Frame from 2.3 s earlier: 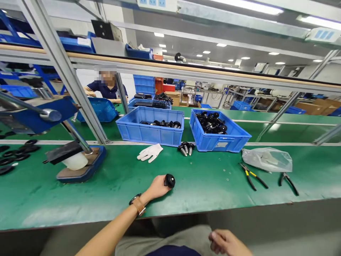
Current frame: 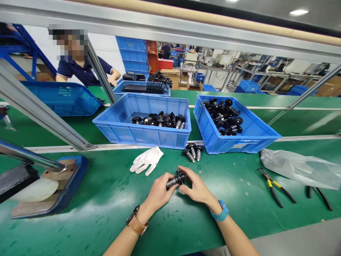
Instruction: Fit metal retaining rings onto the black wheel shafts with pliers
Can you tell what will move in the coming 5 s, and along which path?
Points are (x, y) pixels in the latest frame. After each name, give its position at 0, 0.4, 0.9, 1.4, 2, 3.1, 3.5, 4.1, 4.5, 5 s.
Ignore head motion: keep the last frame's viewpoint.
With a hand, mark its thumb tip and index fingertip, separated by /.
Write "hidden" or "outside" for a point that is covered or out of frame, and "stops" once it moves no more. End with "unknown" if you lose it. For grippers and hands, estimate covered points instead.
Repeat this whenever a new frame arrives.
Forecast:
black wheel with metal shaft: (180, 178) (180, 178) (178, 180) (178, 182) (171, 178) (170, 173) (165, 168) stops
black-handled pliers: (315, 192) (315, 192) (315, 192) (315, 192) (315, 192) (339, 217) (276, 209) (208, 183) (198, 195) outside
left hand: (175, 184)/(174, 181) (175, 185)/(174, 182) (174, 184)/(174, 180) (171, 186)/(173, 184) (174, 183)/(172, 175) (176, 178)/(172, 175) (170, 173)/(165, 169) (173, 174)/(169, 173) (168, 172)/(166, 172) (171, 174)/(168, 173)
right hand: (179, 186)/(178, 167) (181, 183)/(178, 168) (178, 193)/(176, 171) (176, 196)/(175, 173) (226, 164)/(219, 166) outside/(334, 217) (266, 206)/(267, 208) (210, 187)/(209, 175) (202, 198)/(199, 181) (207, 251)/(201, 244)

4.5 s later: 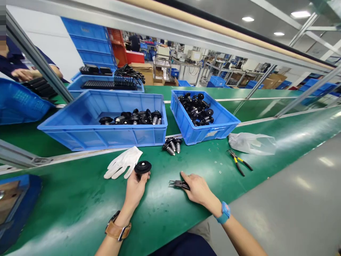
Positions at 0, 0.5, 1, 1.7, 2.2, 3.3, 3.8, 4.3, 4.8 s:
black wheel with metal shaft: (143, 168) (146, 168) (150, 170) (147, 176) (148, 176) (141, 173) stops
black-handled pliers: (181, 185) (188, 247) (197, 238) (165, 171) (166, 170) (163, 175) stops
left hand: (148, 170)/(147, 170) (152, 171)/(149, 171) (156, 173)/(154, 175) (159, 176)/(157, 181) (162, 177)/(157, 183) (153, 172)/(149, 178) (154, 175)/(151, 181) stops
right hand: (185, 186)/(181, 172) (192, 230)/(187, 226) (197, 223)/(193, 227) (158, 177)/(158, 177) (160, 176)/(159, 174) (166, 177)/(166, 175) (166, 177)/(165, 176) (168, 177)/(165, 174) (169, 173)/(165, 170)

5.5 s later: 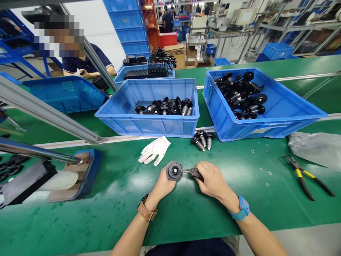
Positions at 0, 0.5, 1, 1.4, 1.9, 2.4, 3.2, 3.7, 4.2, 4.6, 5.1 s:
black wheel with metal shaft: (175, 171) (177, 173) (178, 174) (177, 174) (178, 174) (178, 173) (176, 170) (175, 168) (175, 168) (174, 167) (186, 172)
black-handled pliers: (194, 173) (193, 177) (193, 177) (193, 178) (193, 178) (192, 177) (190, 175) (187, 176) (187, 176) (185, 176) (226, 153)
right hand: (197, 175)/(197, 174) (201, 179)/(198, 177) (203, 181)/(199, 178) (203, 182)/(199, 179) (203, 182)/(199, 179) (202, 180)/(198, 178) (199, 181)/(196, 178) (194, 184)/(192, 181) (195, 182)/(194, 181) (190, 182)/(191, 181) (221, 155)/(228, 155)

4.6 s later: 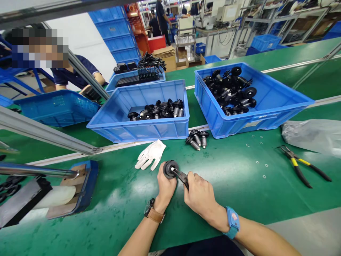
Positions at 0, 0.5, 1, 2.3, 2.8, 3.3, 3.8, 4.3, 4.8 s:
black wheel with metal shaft: (171, 170) (182, 173) (143, 161) (165, 173) (167, 173) (159, 172) (163, 174) (156, 174) (168, 164)
black-handled pliers: (183, 177) (221, 150) (224, 155) stops
white glove: (151, 154) (151, 154) (151, 154) (171, 175) (173, 181) (167, 181) (168, 182) (171, 180) (171, 180)
left hand: (171, 173)/(174, 167) (176, 170)/(181, 167) (150, 160)/(149, 154) (175, 174)/(171, 169) (177, 175)/(174, 163) (170, 171)/(163, 173) (172, 175)/(166, 171) (165, 171)/(160, 172) (172, 167)/(172, 162)
right hand: (188, 183)/(189, 182) (216, 152)/(224, 151) (185, 158)/(187, 149) (173, 165)/(170, 166) (172, 169)/(165, 168) (172, 174)/(162, 171) (173, 172)/(162, 170) (188, 154)/(182, 149) (239, 155)/(240, 152)

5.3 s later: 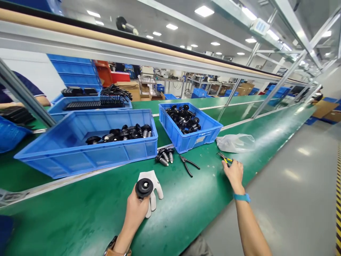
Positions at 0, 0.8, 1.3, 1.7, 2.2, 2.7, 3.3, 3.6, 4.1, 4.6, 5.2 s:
black wheel with metal shaft: (144, 188) (144, 198) (145, 199) (146, 200) (142, 198) (143, 198) (144, 200) (144, 200) (145, 200) (142, 202) (139, 203)
black-handled pliers: (187, 164) (179, 189) (163, 198) (163, 197) (188, 174) (192, 177) stops
yellow and black pliers: (226, 160) (226, 161) (226, 161) (226, 161) (226, 161) (225, 160) (166, 200) (165, 200) (165, 200) (163, 205) (160, 206)
left hand: (149, 189)/(147, 186) (154, 193)/(150, 195) (155, 193)/(151, 198) (155, 195)/(153, 197) (153, 193)/(149, 194) (153, 194)/(150, 195) (153, 193)/(149, 198) (153, 193)/(150, 199) (154, 194)/(152, 197) (148, 194)/(146, 200) (147, 194)/(144, 202)
right hand: (222, 157)/(229, 158) (177, 193)/(177, 190) (169, 199)/(166, 191) (170, 199)/(167, 191) (187, 178)/(192, 170) (224, 162)/(229, 163) (174, 204)/(170, 196) (174, 203)/(171, 196) (175, 203)/(171, 196) (175, 209)/(171, 206) (172, 207)/(170, 205)

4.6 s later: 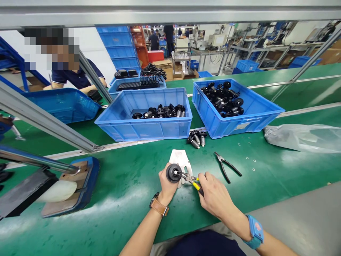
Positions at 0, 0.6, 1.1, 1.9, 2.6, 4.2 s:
black wheel with metal shaft: (174, 174) (171, 174) (172, 174) (170, 172) (163, 169) hidden
yellow and black pliers: (194, 182) (191, 182) (193, 181) (188, 184) (196, 190) (246, 165)
left hand: (180, 169)/(177, 173) (178, 168)/(176, 174) (179, 169)/(176, 173) (175, 171)/(174, 173) (171, 166)/(166, 164) (175, 149)/(174, 148)
right hand: (203, 189)/(200, 185) (200, 186)/(198, 184) (202, 187)/(200, 183) (196, 194)/(194, 186) (199, 195)/(198, 190) (214, 104)/(217, 104)

